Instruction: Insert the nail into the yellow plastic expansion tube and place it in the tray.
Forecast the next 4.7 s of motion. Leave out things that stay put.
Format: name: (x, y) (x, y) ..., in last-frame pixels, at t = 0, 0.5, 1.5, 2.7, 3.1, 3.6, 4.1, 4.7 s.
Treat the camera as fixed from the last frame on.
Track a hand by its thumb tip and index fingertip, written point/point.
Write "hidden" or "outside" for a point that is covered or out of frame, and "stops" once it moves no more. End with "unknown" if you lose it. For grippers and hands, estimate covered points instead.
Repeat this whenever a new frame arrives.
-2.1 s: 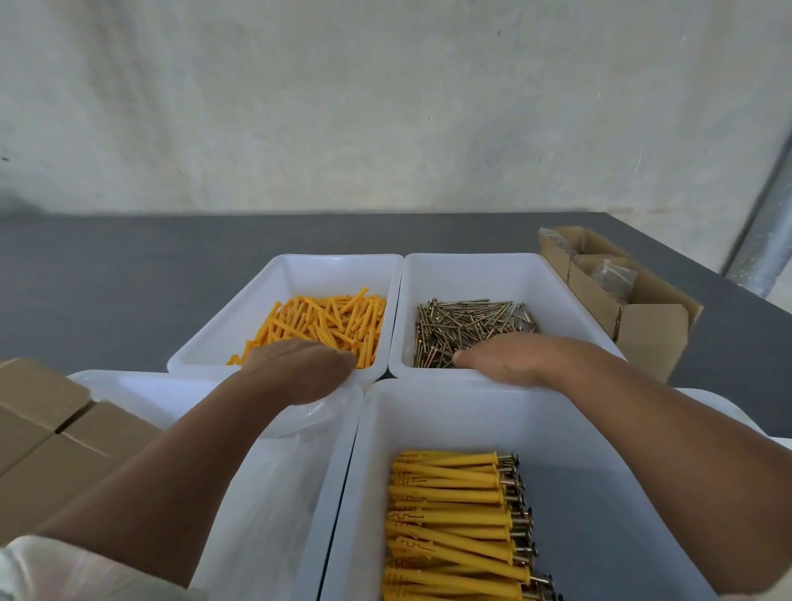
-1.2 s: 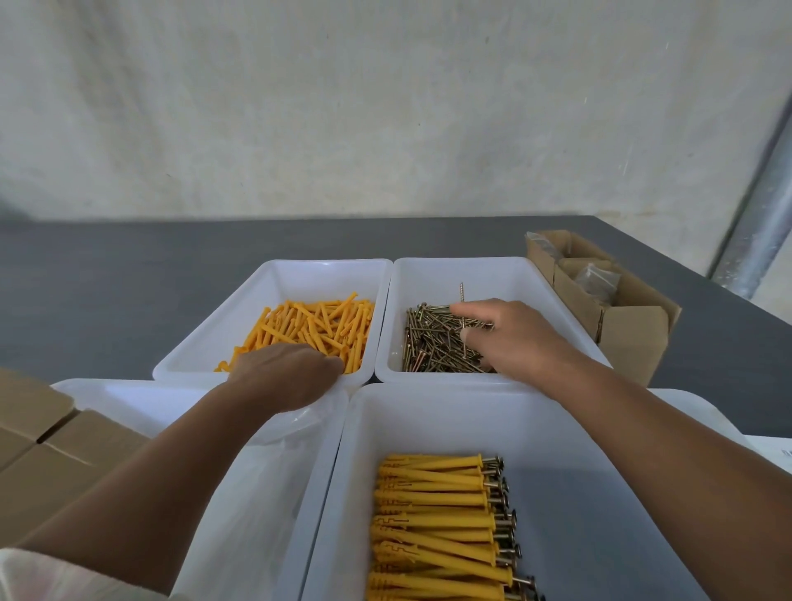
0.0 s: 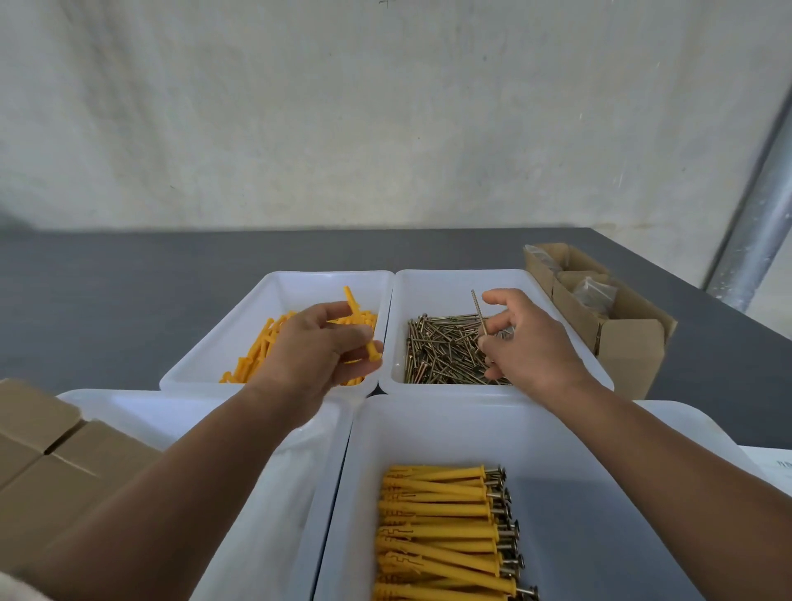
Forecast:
yellow plastic expansion tube: (361, 323) (370, 334) (387, 336) (428, 448) (428, 463) stops
metal nail: (481, 322) (433, 364) (426, 381) hidden hidden hidden hidden hidden
left hand: (370, 331)/(359, 310) (384, 342)/(382, 333) (406, 348)/(404, 342) (313, 338)/(318, 336) (342, 353)/(321, 384) (353, 358)/(311, 401) (354, 360)/(325, 382) (337, 365)/(327, 385)
right hand: (482, 332)/(479, 295) (440, 383)/(419, 346) (425, 392)/(412, 368) (483, 435)/(478, 449) (487, 433)/(470, 451) (449, 408)/(468, 426) (466, 358)/(472, 374) (472, 379)/(477, 387)

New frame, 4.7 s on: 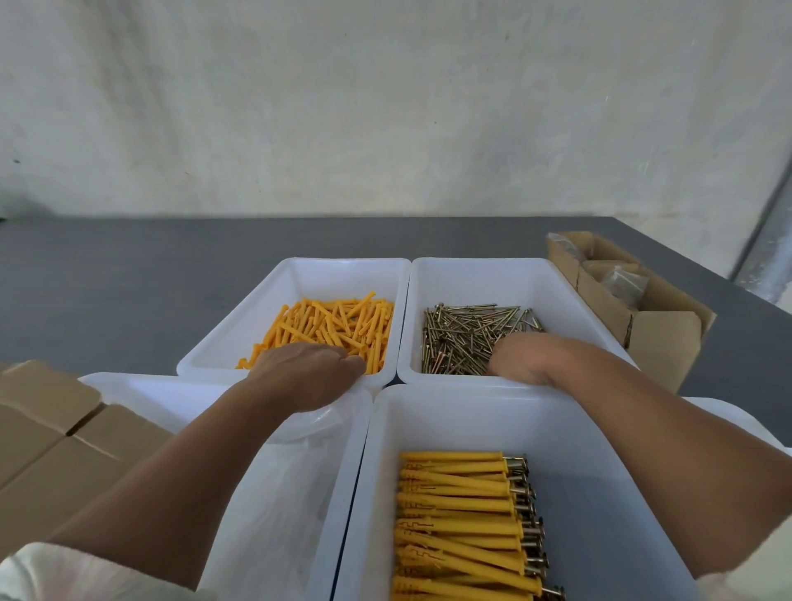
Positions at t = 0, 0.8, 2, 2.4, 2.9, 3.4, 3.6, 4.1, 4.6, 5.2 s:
yellow plastic expansion tube: hidden hidden (358, 331) (376, 334) (409, 345) (430, 385) (460, 436) (458, 462) stops
metal nail: hidden (501, 335) (428, 359) (439, 361) (453, 369) hidden hidden hidden hidden hidden
left hand: (354, 354)/(343, 374) (333, 364)/(370, 370) (326, 323)/(329, 307) (341, 322)/(342, 308) (371, 323)/(369, 307) (382, 319)/(381, 316) (354, 330)/(353, 329) (372, 343)/(347, 375) (380, 347)/(375, 348) (376, 350)/(368, 366)
right hand: (492, 371)/(496, 380) (499, 340)/(481, 325) (475, 373)/(451, 378) (477, 372)/(451, 375) (468, 379)/(442, 360) (483, 405)/(462, 400) (515, 428)/(491, 433) (522, 432)/(498, 440) (481, 349)/(504, 379) (491, 381)/(504, 397)

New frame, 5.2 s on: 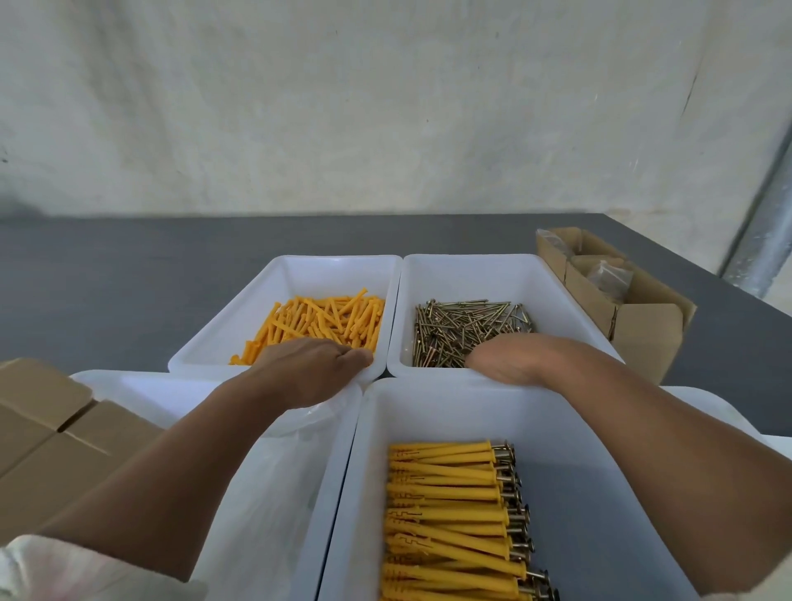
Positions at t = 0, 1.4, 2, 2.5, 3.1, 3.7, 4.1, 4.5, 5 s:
yellow plastic expansion tube: hidden (325, 310) (387, 376) (390, 384) (396, 385) (413, 399) (441, 444) (442, 459) (437, 462)
metal nail: hidden (474, 332) (470, 320) (472, 328) (457, 350) hidden hidden hidden hidden
left hand: (367, 345)/(359, 361) (329, 312)/(336, 302) (419, 343)/(427, 339) (435, 355)/(449, 352) (440, 362)/(447, 351) (443, 378)/(448, 362) (379, 333)/(385, 333) (342, 334)/(349, 337) (347, 336)/(326, 369)
right hand: (480, 374)/(492, 390) (501, 332)/(477, 322) (520, 308)/(492, 302) (517, 315)/(487, 311) (476, 336)/(441, 345) (451, 395)/(446, 396) (480, 438)/(480, 443) (482, 455)/(477, 457) (472, 456)/(460, 438)

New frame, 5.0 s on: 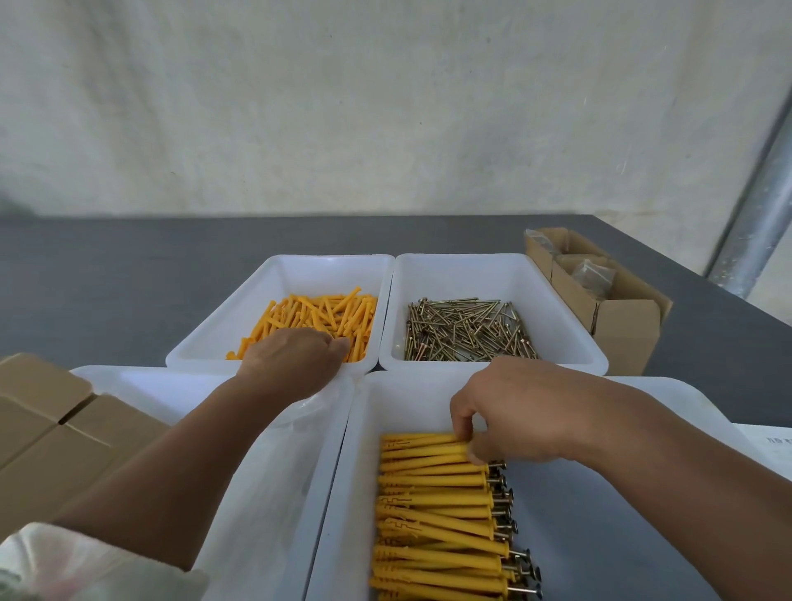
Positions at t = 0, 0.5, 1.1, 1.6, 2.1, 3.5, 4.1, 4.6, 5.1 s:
yellow plastic expansion tube: hidden hidden hidden hidden hidden (327, 333) (325, 292) (351, 310) (366, 319)
metal nail: hidden hidden hidden hidden hidden (450, 321) (426, 336) (425, 335) (423, 343)
left hand: (341, 332)/(321, 364) (354, 338)/(327, 364) (357, 338)/(336, 365) (352, 341)/(346, 359) (335, 346)/(334, 357) (318, 333)/(332, 322) (305, 280)/(313, 274) (312, 297)/(321, 296) (328, 296)/(335, 299)
right hand: (459, 444)/(449, 427) (434, 385)/(457, 392) (455, 344)/(470, 354) (466, 364)/(469, 384) (477, 379)/(498, 384) (477, 329)/(475, 342) (460, 339)/(455, 354) (461, 338)/(459, 355) (450, 343)/(455, 359)

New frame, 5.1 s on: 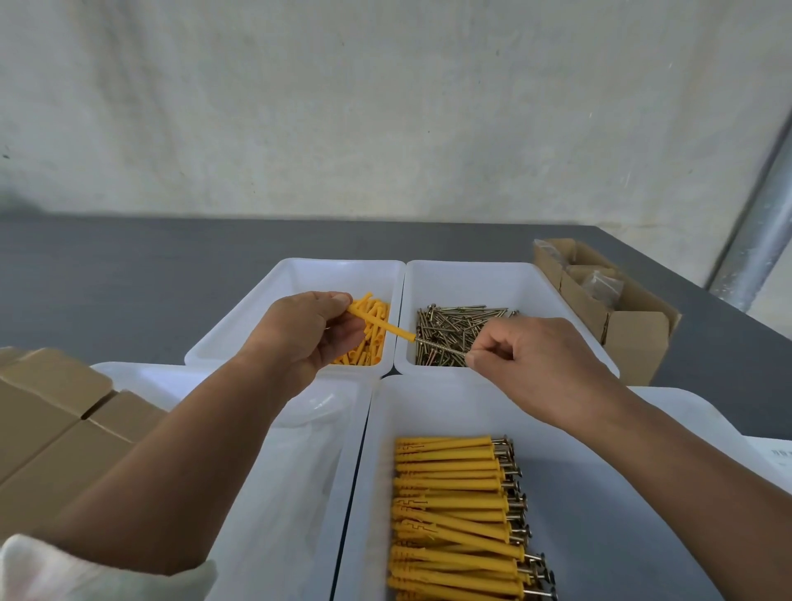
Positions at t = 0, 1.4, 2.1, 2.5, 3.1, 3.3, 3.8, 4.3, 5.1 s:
yellow plastic expansion tube: (381, 323) (433, 405) (441, 453) (444, 454) (444, 454) hidden hidden hidden hidden
left hand: (347, 301)/(354, 303) (388, 319)/(386, 324) (367, 336)/(334, 376) (369, 338)/(345, 361) (357, 342)/(331, 373) stops
right hand: (467, 349)/(473, 365) (477, 408)/(483, 415) (484, 478)/(486, 459) (474, 370)/(496, 387) (492, 318)/(478, 325) (471, 311)/(468, 319) (443, 301)/(465, 298) (445, 331)/(457, 320) (443, 341)/(445, 345)

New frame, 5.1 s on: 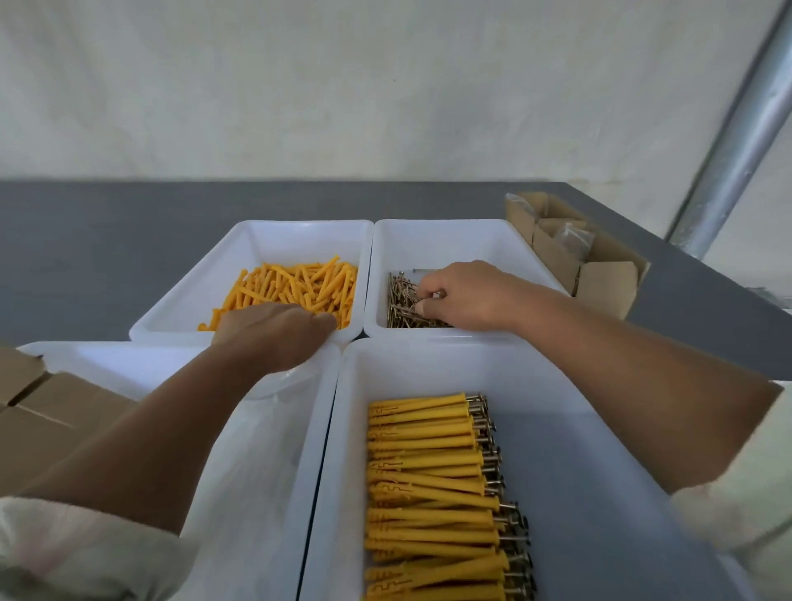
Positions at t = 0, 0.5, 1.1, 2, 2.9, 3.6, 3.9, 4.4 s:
yellow plastic expansion tube: hidden hidden (349, 262) (429, 376) (429, 377) (427, 378) (426, 379) (422, 407)
metal nail: hidden (483, 282) (470, 267) (475, 270) (468, 287) (453, 316) (451, 319) hidden
left hand: (326, 308)/(301, 339) (323, 305)/(316, 306) (326, 235)/(332, 236) (446, 344)/(454, 325) (450, 345)/(447, 329) (448, 346)/(446, 337) (447, 345)/(445, 331) (412, 308)/(414, 300)
right hand: (414, 302)/(417, 306) (482, 273)/(466, 279) (473, 266)/(462, 274) (471, 259)/(486, 210) (458, 277)/(468, 247) (443, 298)/(441, 307) (461, 319)/(423, 317) (465, 393)/(467, 391)

